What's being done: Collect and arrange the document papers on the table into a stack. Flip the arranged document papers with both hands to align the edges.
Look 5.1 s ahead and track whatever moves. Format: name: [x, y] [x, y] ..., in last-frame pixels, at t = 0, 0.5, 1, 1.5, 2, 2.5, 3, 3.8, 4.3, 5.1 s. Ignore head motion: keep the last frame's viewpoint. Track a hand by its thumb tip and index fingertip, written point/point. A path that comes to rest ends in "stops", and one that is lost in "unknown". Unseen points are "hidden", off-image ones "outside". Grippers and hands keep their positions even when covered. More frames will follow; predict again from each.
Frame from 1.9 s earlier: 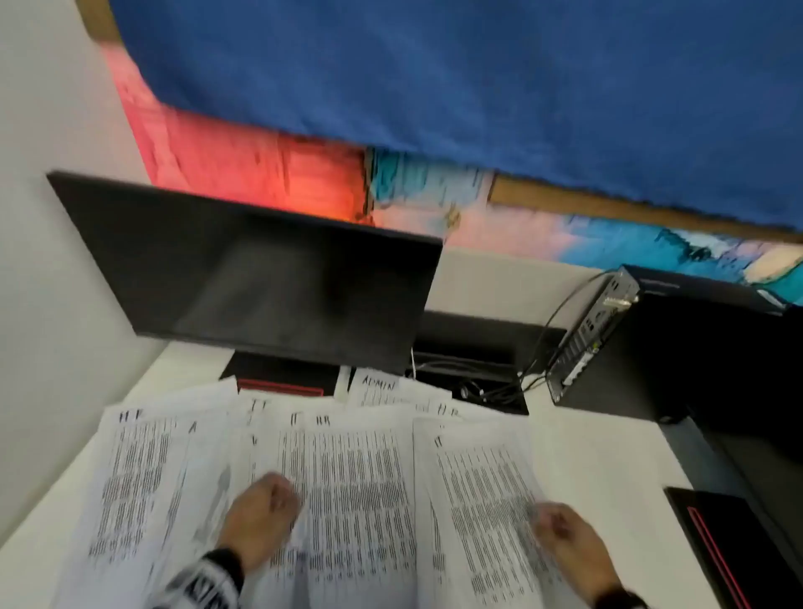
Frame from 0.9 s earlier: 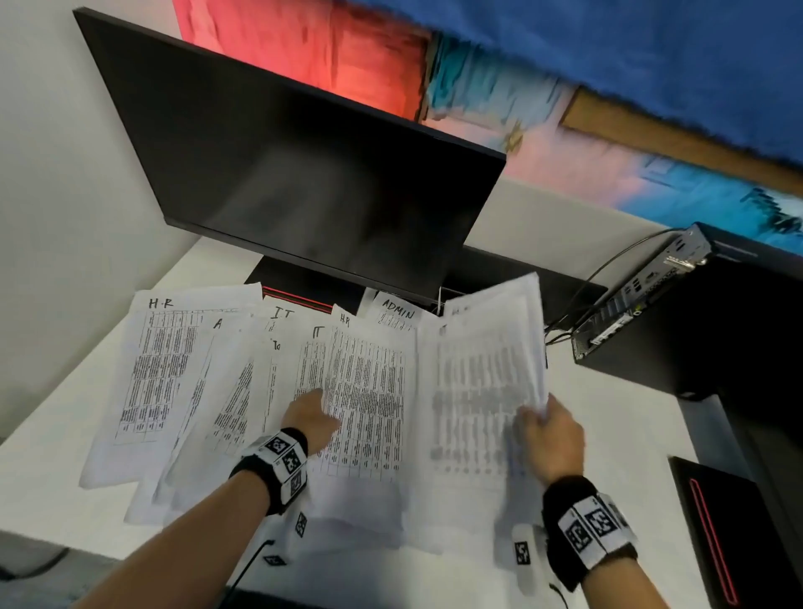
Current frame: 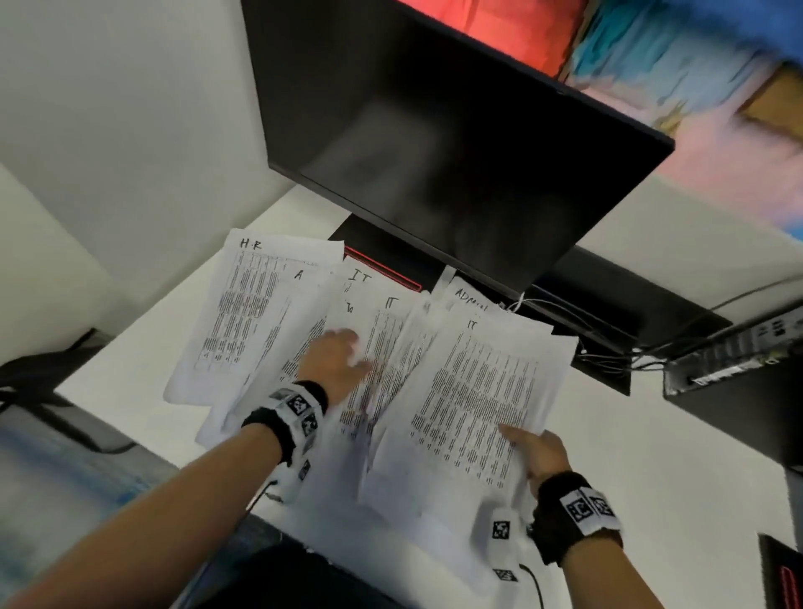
stack of printed document papers: [401, 383] [395, 383] [425, 410] [507, 342] [493, 292] [488, 303] [455, 247] [476, 293] [466, 307] [462, 323]
left hand: [371, 365]/[358, 349] [316, 349]/[273, 326] [376, 401]/[365, 364] [417, 352]/[415, 299] [436, 292]/[400, 247] [441, 290]/[406, 247] [407, 238]/[396, 210] [382, 252]/[376, 239] [391, 278]/[379, 269] [392, 283]/[384, 276]
right hand: [496, 431]/[505, 435] [463, 415]/[477, 418] [465, 421]/[469, 418] [557, 384]/[546, 363] [505, 331]/[521, 306] [513, 341]/[528, 314] [528, 361]/[523, 356] [562, 322]/[577, 299] [526, 354]/[530, 339] [526, 378]/[529, 365]

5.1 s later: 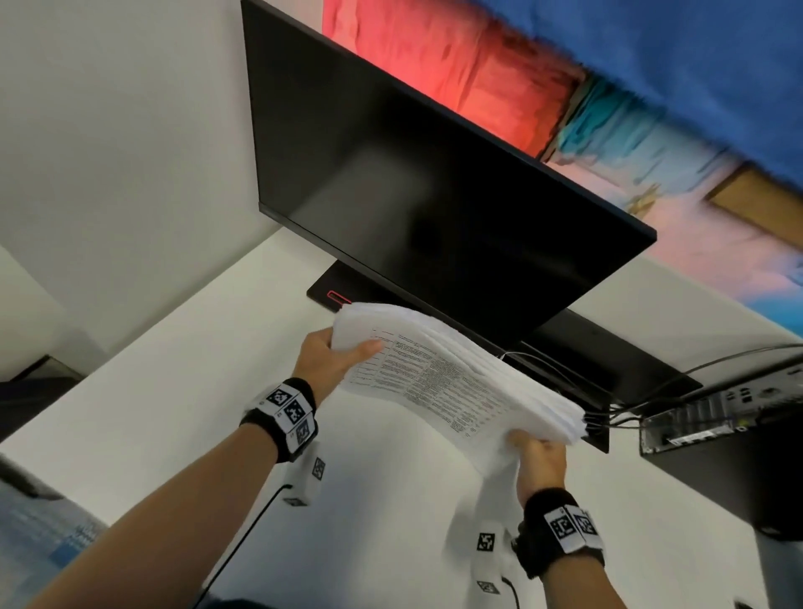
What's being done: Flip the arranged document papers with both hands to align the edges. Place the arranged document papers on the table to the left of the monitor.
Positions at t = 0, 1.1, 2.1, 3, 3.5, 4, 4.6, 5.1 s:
stack of printed document papers: [449, 383] [443, 375] [437, 378] [446, 387] [455, 378] [477, 366] [494, 386] [379, 415]
left hand: [380, 342]/[373, 333] [356, 284]/[356, 297] [372, 337]/[361, 329] [379, 346]/[360, 321] [385, 351]/[378, 335] [478, 312]/[441, 311] [427, 356]/[422, 346] [313, 395]/[319, 409]
right hand: [511, 440]/[514, 426] [566, 390]/[551, 385] [531, 420]/[542, 384] [519, 424]/[538, 404] [507, 430]/[511, 412] [515, 378]/[540, 328] [538, 426]/[529, 403] [445, 432]/[436, 425]

